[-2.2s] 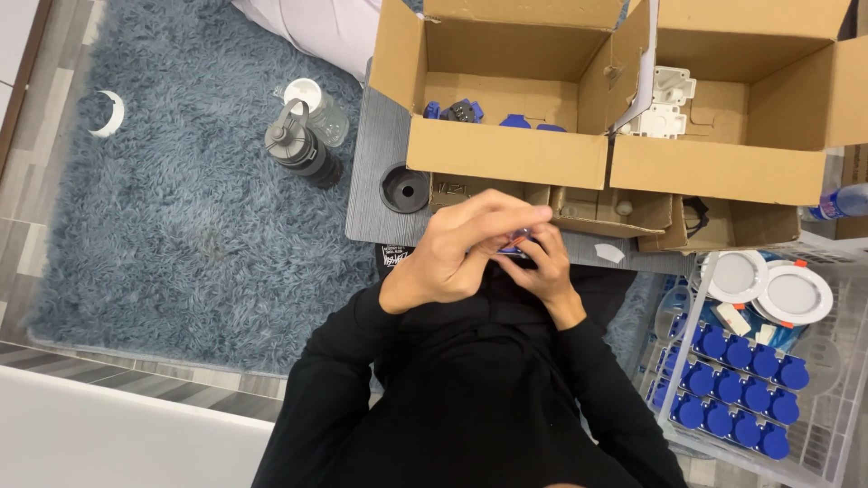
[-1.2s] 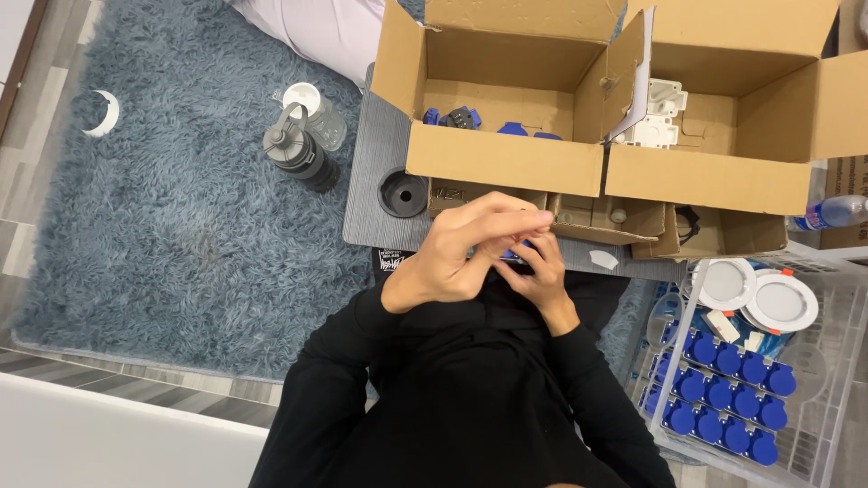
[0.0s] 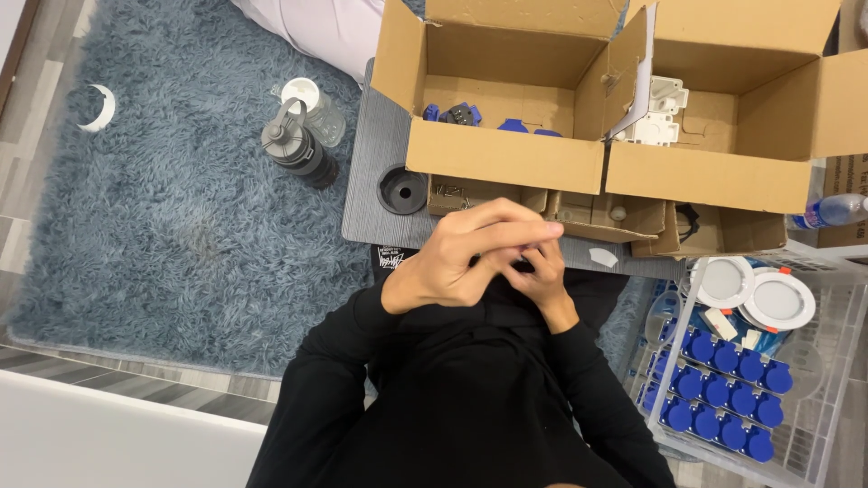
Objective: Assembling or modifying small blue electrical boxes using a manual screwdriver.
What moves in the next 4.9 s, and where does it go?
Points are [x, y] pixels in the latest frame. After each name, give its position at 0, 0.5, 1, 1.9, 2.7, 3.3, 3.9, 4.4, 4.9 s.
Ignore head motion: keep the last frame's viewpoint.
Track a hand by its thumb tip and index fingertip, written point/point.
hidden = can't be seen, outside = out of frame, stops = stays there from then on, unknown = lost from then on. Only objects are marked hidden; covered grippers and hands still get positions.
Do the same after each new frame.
orange-handled screwdriver: [525, 248] [521, 247] [524, 248] [526, 242] [522, 234] [522, 242] [541, 254] [565, 262] [560, 254]
left hand: [528, 252]/[556, 231] [537, 260]/[558, 224] [541, 267]/[552, 225] [527, 248]/[552, 223] [521, 243]/[547, 211] [524, 260]/[549, 221] [551, 271]/[564, 230] [570, 269]/[589, 240] [571, 259]/[578, 226]

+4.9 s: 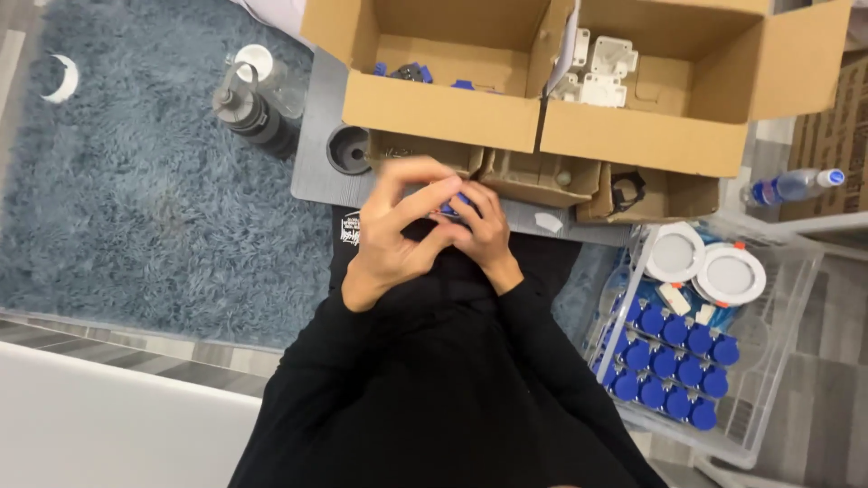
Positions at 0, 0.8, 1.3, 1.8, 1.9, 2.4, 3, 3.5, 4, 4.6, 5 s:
orange-handled screwdriver: [442, 210] [432, 184] [409, 181] [416, 175] [408, 174] [401, 183] [399, 169] [407, 184] [407, 186] [319, 133] [344, 136]
left hand: [456, 216]/[457, 181] [436, 192]/[449, 153] [426, 182]/[426, 142] [418, 182]/[430, 151] [404, 176]/[429, 152] [422, 197]/[419, 149] [396, 174]/[424, 142] [421, 204]/[430, 147] [418, 197]/[417, 155] [346, 147]/[309, 112] [370, 149]/[322, 120]
right hand: [441, 211]/[449, 198] [434, 211]/[446, 198] [432, 212]/[443, 193] [432, 213]/[449, 201] [431, 212]/[447, 200] [434, 211]/[450, 200] [432, 211]/[449, 197] [435, 210]/[452, 201] [448, 222]/[461, 212] [428, 217]/[444, 199] [429, 217]/[444, 200]

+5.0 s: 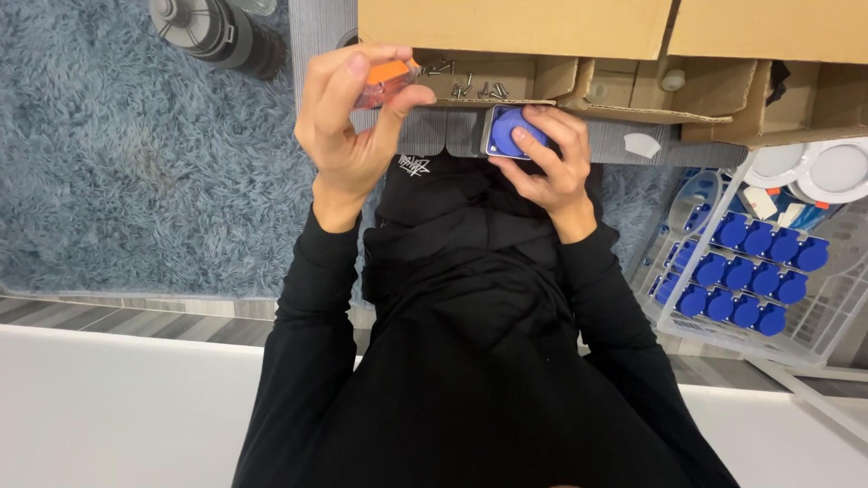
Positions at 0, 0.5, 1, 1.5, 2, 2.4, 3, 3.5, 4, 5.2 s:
orange-handled screwdriver: [389, 79] [348, 116] [334, 190] [351, 185] [359, 165] [320, 146] [399, 104] [498, 76] [496, 59] [508, 70]
small metal screw: hidden [453, 56] [567, 160] [553, 161] [551, 164] [540, 158] [478, 116] hidden hidden hidden
left hand: [424, 87]/[359, 65] [385, 134]/[252, 136] [349, 232]/[162, 201] [366, 230]/[197, 179] [376, 199]/[224, 123] [363, 190]/[167, 114] [466, 133]/[351, 55] [556, 97]/[537, 22] [542, 83]/[533, 20] [502, 44]/outside
right hand: [491, 154]/[517, 133] [493, 155]/[518, 132] [537, 167]/[559, 137] [545, 157]/[551, 147] [538, 161]/[552, 151] [531, 170]/[563, 111] [481, 149]/[487, 150] [484, 147]/[493, 155] stops

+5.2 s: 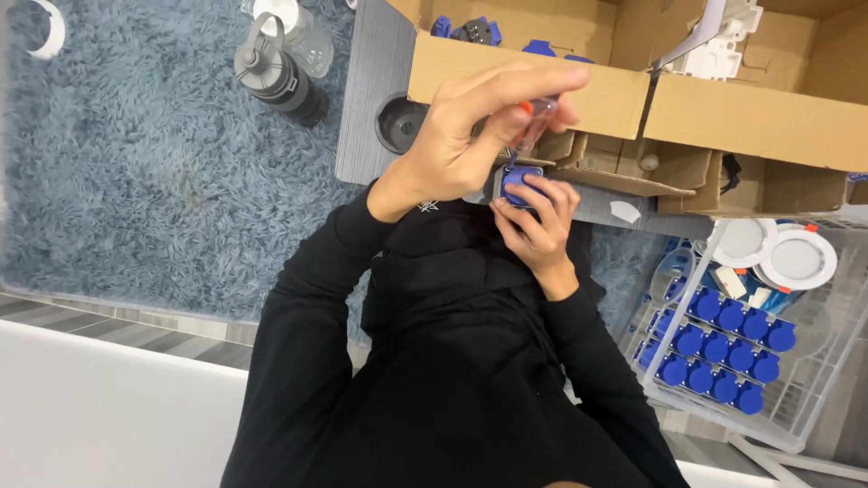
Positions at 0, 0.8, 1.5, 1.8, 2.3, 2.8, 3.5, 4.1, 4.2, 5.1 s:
orange-handled screwdriver: [530, 125] [530, 116] [538, 118] [534, 122] [534, 111] [543, 121] [551, 111] [556, 121] [552, 120] [556, 113]
left hand: [527, 108]/[573, 80] [565, 139]/[570, 76] [529, 108]/[571, 78] [561, 138]/[573, 92] [531, 102]/[572, 64] [538, 107]/[590, 76] [551, 110]/[587, 75] [562, 128]/[600, 89] [577, 135]/[599, 88] [567, 117]/[598, 86]

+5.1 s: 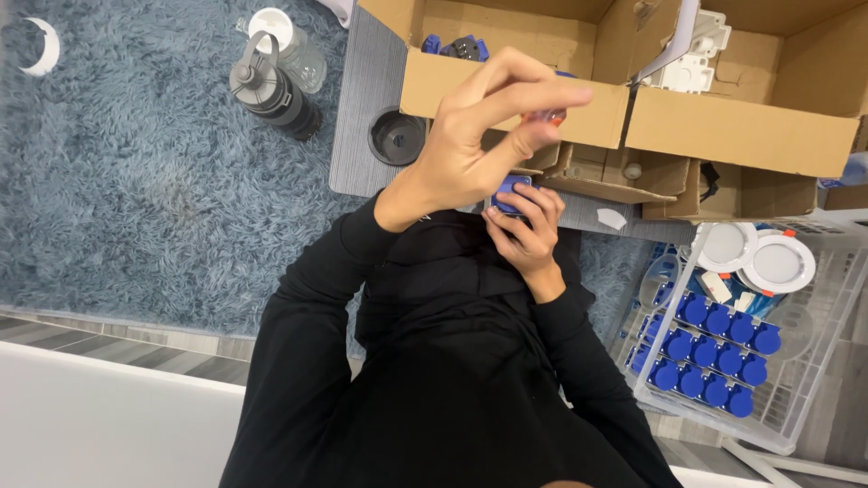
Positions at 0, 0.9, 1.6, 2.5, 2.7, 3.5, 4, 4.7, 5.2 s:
left hand: [553, 126]/[581, 97] [529, 129]/[561, 113] unknown

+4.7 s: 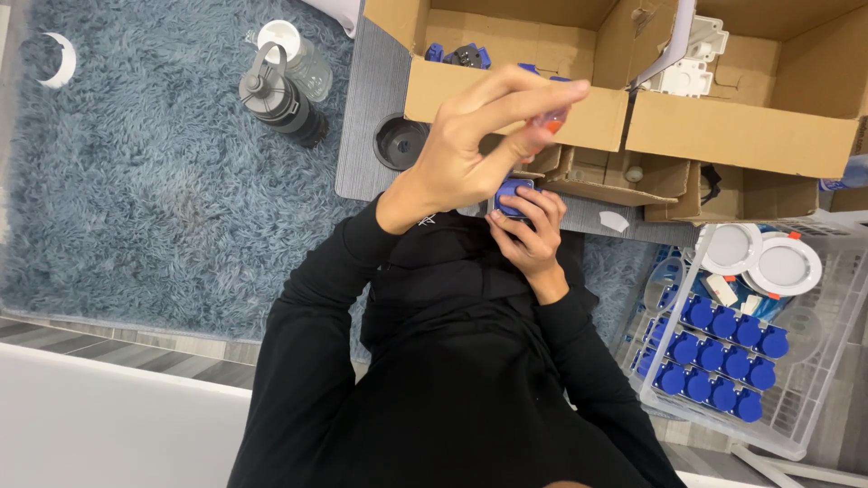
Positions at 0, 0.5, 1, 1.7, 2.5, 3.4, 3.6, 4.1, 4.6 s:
orange-handled screwdriver: [548, 125] [543, 130] [536, 138] [539, 135] [542, 130] [540, 133] [547, 130] [543, 128] [514, 320]
left hand: [551, 133]/[575, 94] [542, 133]/[577, 100] [558, 144]/[574, 110] [539, 128]/[580, 108] [536, 129]/[576, 97] [538, 139]/[575, 109] [550, 134]/[577, 98] [559, 158]/[564, 83] [519, 330]/[550, 336]
right hand: [489, 212]/[493, 216] [489, 212]/[493, 216] [489, 212]/[494, 216] [489, 211]/[493, 216] [489, 211]/[493, 216] [490, 212]/[494, 216] [490, 211]/[495, 217] [489, 210]/[495, 216] [498, 226]/[523, 199]

